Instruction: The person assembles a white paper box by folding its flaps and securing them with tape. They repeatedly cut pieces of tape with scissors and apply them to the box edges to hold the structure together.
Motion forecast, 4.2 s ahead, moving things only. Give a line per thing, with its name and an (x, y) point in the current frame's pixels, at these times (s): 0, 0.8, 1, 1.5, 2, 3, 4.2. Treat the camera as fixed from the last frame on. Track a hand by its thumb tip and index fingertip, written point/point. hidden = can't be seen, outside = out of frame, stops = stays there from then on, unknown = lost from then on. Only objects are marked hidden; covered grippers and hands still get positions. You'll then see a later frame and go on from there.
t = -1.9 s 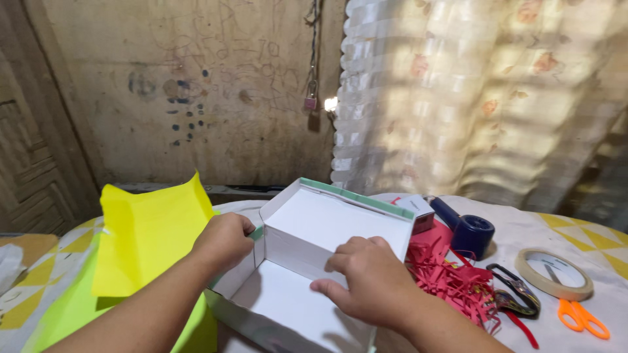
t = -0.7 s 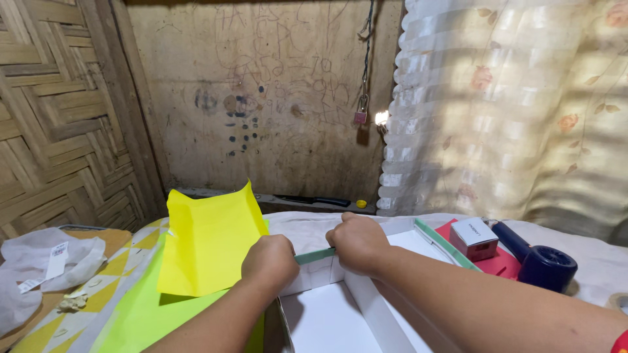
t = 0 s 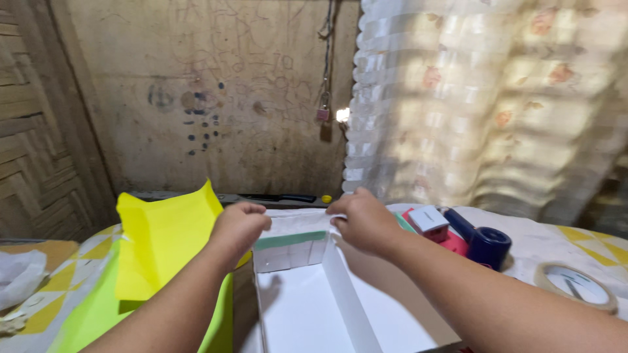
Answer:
roll of masking tape: (575, 289) (594, 287) (580, 242) (531, 219) (432, 274) (387, 311) (327, 291)
left hand: (268, 225)/(265, 211) (488, 255)/(491, 252) (492, 243)/(495, 239) (499, 249)/(442, 178) (385, 221)/(378, 231) (379, 260)/(373, 257) (349, 224)/(347, 209)
right hand: (337, 221)/(331, 214) (591, 310)/(588, 303) (560, 259)/(562, 258) (482, 198)/(456, 210) (416, 200)/(404, 235) (395, 207)/(397, 248) (365, 240)/(356, 250)

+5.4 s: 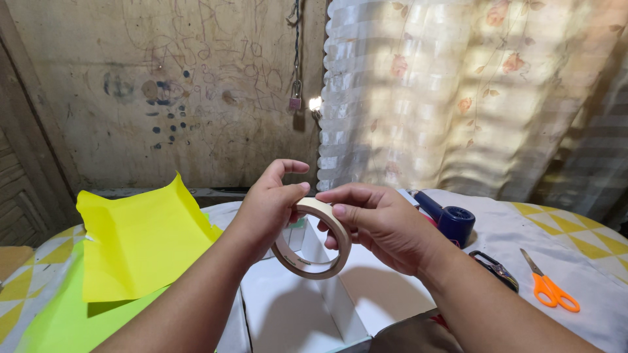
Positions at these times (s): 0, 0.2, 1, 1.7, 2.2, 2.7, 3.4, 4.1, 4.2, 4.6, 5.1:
roll of masking tape: (311, 239) (307, 241) (314, 227) (346, 242) (347, 244) (346, 244) (338, 246) (330, 252) (316, 247) (289, 238) (324, 250)
left hand: (307, 187)/(306, 170) (305, 187)/(306, 167) (295, 185)/(296, 179) (323, 213)/(321, 205) (325, 219)/(319, 213) (323, 221)/(317, 214) (309, 216)/(310, 211) (303, 203)/(295, 208) (300, 195)/(291, 202) (281, 187)/(269, 196) (313, 170)/(299, 171)
right hand: (336, 206)/(319, 201) (333, 214)/(319, 202) (334, 202)/(328, 211) (351, 197)/(355, 217) (349, 200)/(354, 217) (348, 204)/(346, 215) (338, 209)/(341, 222) (330, 208)/(327, 221) (322, 209)/(327, 212) (266, 250)/(286, 273) (313, 222)/(315, 259)

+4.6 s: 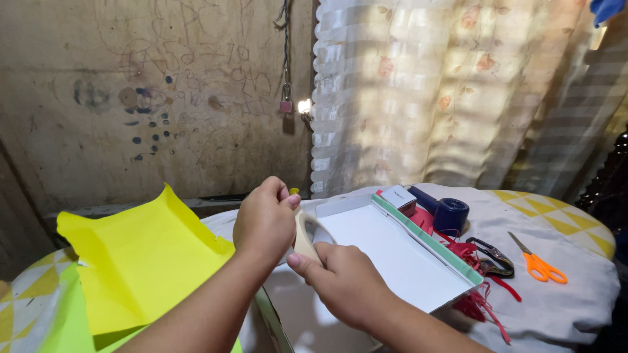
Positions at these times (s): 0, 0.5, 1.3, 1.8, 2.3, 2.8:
roll of masking tape: (310, 245) (346, 253) (342, 219) (343, 222) (325, 237) (317, 263)
orange-handled scissors: (535, 261) (535, 261) (533, 265) (542, 256) (424, 209) (368, 247)
left hand: (295, 195)/(284, 205) (326, 176)/(312, 178) (367, 152)/(346, 152) (354, 151)/(329, 153) (321, 157)/(308, 166) (318, 192)/(307, 197)
right hand: (292, 259)/(311, 281) (333, 227)/(339, 264) (540, 270)/(547, 272) (547, 257)/(552, 257) (437, 226)/(406, 205) (388, 275)/(385, 258)

